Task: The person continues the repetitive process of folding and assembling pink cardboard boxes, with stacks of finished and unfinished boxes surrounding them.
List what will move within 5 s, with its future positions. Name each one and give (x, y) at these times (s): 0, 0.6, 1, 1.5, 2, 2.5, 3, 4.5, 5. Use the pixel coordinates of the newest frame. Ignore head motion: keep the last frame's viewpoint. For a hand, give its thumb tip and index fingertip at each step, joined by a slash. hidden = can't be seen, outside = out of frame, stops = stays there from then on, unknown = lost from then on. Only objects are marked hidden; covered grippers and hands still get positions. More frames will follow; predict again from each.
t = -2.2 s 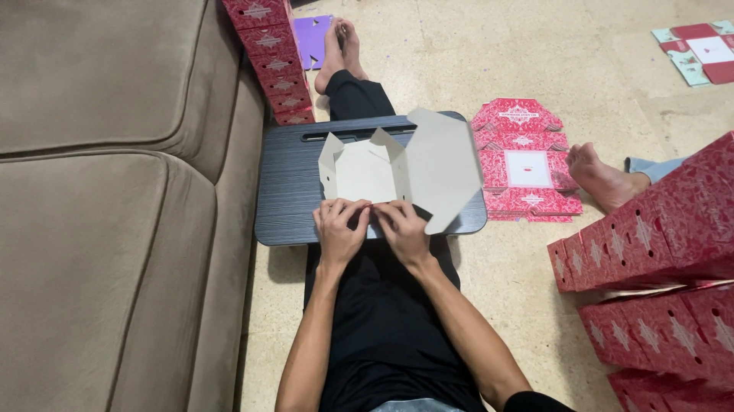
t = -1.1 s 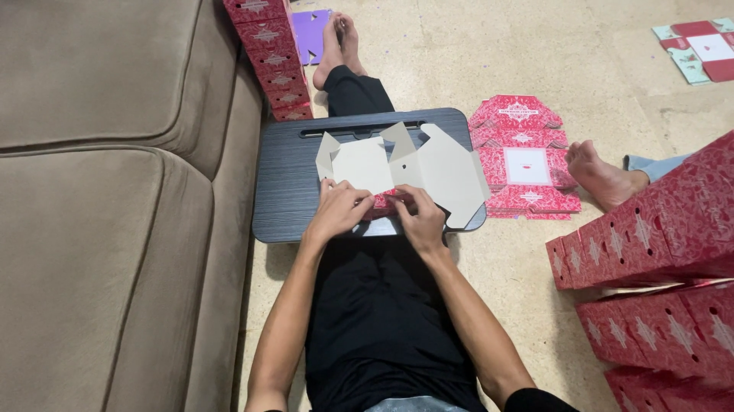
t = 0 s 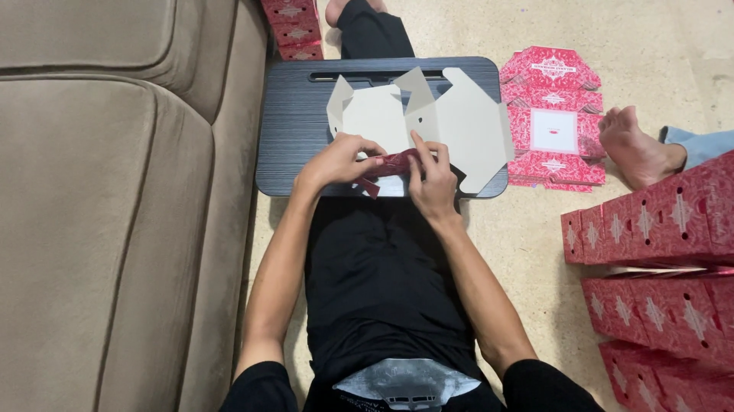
pink patterned cardboard box with white interior: (411, 130) (412, 130) (415, 125) (421, 127) (412, 125) (405, 127) (407, 124) (404, 123) (390, 110)
left hand: (383, 162)/(387, 159) (382, 155)/(388, 145) (383, 158)/(389, 139) (383, 162)/(398, 141) (392, 185)/(388, 138) (353, 194)/(356, 164) (360, 159)/(350, 153) (376, 169)/(372, 143) (379, 171)/(378, 153)
right hand: (413, 157)/(413, 134) (406, 158)/(405, 139) (406, 163)/(384, 147) (404, 160)/(388, 145) (390, 161)/(390, 149) (382, 165)/(382, 161) (386, 158)/(381, 155) (382, 160)/(385, 170) (424, 123)/(421, 106)

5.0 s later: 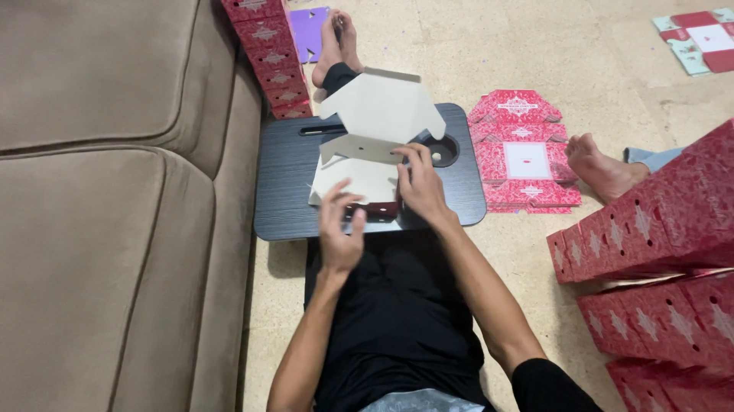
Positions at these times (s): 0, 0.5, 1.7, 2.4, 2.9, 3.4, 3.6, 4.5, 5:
pink patterned cardboard box with white interior: (369, 158) (355, 157) (363, 166) (362, 166) (355, 164) (351, 169) stops
left hand: (362, 212)/(360, 196) (362, 224)/(359, 212) (370, 214)/(370, 207) (383, 225)/(371, 207) (383, 221)/(378, 195) (375, 244)/(373, 203) (372, 237)/(373, 202) (394, 236)/(392, 199) (381, 194)/(377, 195)
right hand: (401, 166)/(396, 152) (405, 143)/(411, 131) (391, 232)/(398, 197) (406, 208)/(396, 206) (400, 212)/(395, 208) (410, 217)/(403, 209) (411, 223)/(401, 213) (416, 198)/(411, 182) (420, 196)/(403, 201)

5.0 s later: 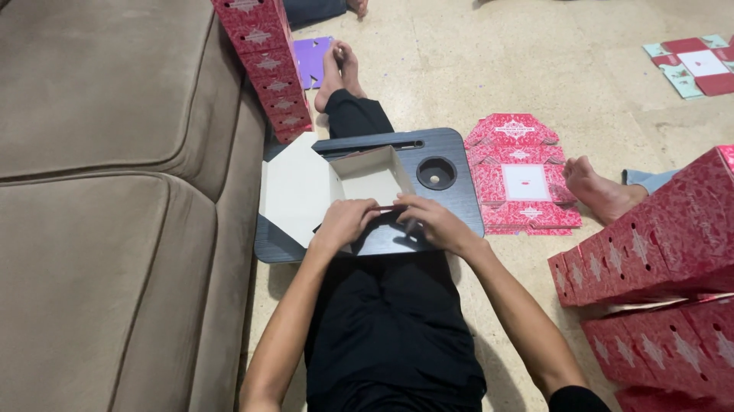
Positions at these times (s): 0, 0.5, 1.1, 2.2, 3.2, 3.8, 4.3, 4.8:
left hand: (378, 212)/(374, 213) (377, 208)/(375, 210) (378, 212)/(374, 209) (347, 233)/(346, 215) (358, 239)/(359, 233) (351, 247)/(360, 233) (361, 214)/(359, 207) (370, 218)/(364, 202)
right hand: (416, 214)/(399, 219) (402, 203)/(398, 195) (388, 210)/(374, 196) (388, 211)/(378, 199) (387, 217)/(377, 207) (380, 215)/(375, 205) (380, 215)/(373, 203) (379, 217)/(370, 202)

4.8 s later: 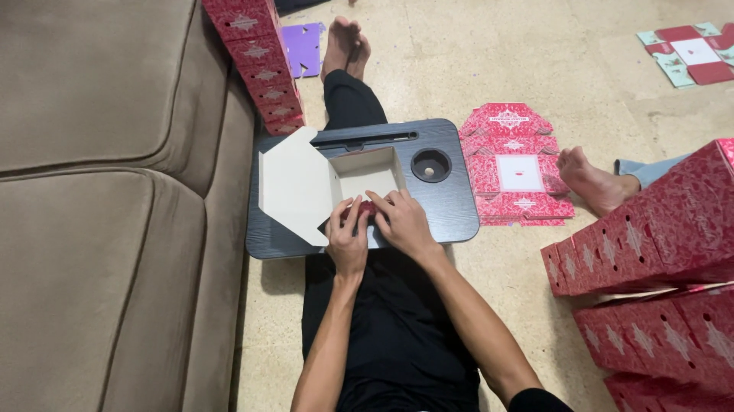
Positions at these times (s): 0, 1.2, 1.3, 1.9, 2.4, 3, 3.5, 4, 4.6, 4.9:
pink patterned cardboard box with white interior: (339, 185) (368, 181) (368, 182) (371, 183) (373, 186) (376, 209) (373, 213) (369, 205) (375, 203) (376, 201)
left hand: (367, 212)/(361, 197) (345, 198)/(356, 184) (344, 197)/(343, 174) (333, 193)/(309, 172) (322, 186)/(315, 171) (346, 228)/(341, 210) (336, 210)/(334, 196) (344, 210)/(322, 184) (330, 197)/(317, 175) (337, 198)/(315, 180)
right hand: (376, 212)/(366, 196) (394, 189)/(398, 168) (397, 182)/(401, 166) (416, 175)/(426, 156) (421, 166)/(432, 141) (402, 213)/(407, 189) (400, 209)/(409, 177) (394, 205)/(412, 170) stops

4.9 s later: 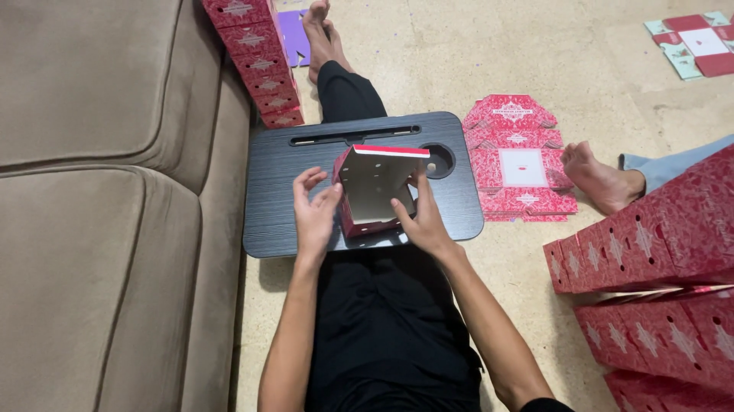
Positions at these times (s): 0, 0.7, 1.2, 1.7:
pink patterned cardboard box with white interior: (378, 190) (372, 196) (376, 200) (371, 206)
left hand: (338, 187)/(316, 169) (331, 186)/(325, 178) (342, 203)/(329, 180) (330, 206)/(328, 189)
right hand: (394, 199)/(420, 156) (399, 187)/(412, 157) (407, 195)/(418, 167) (408, 196)/(411, 169)

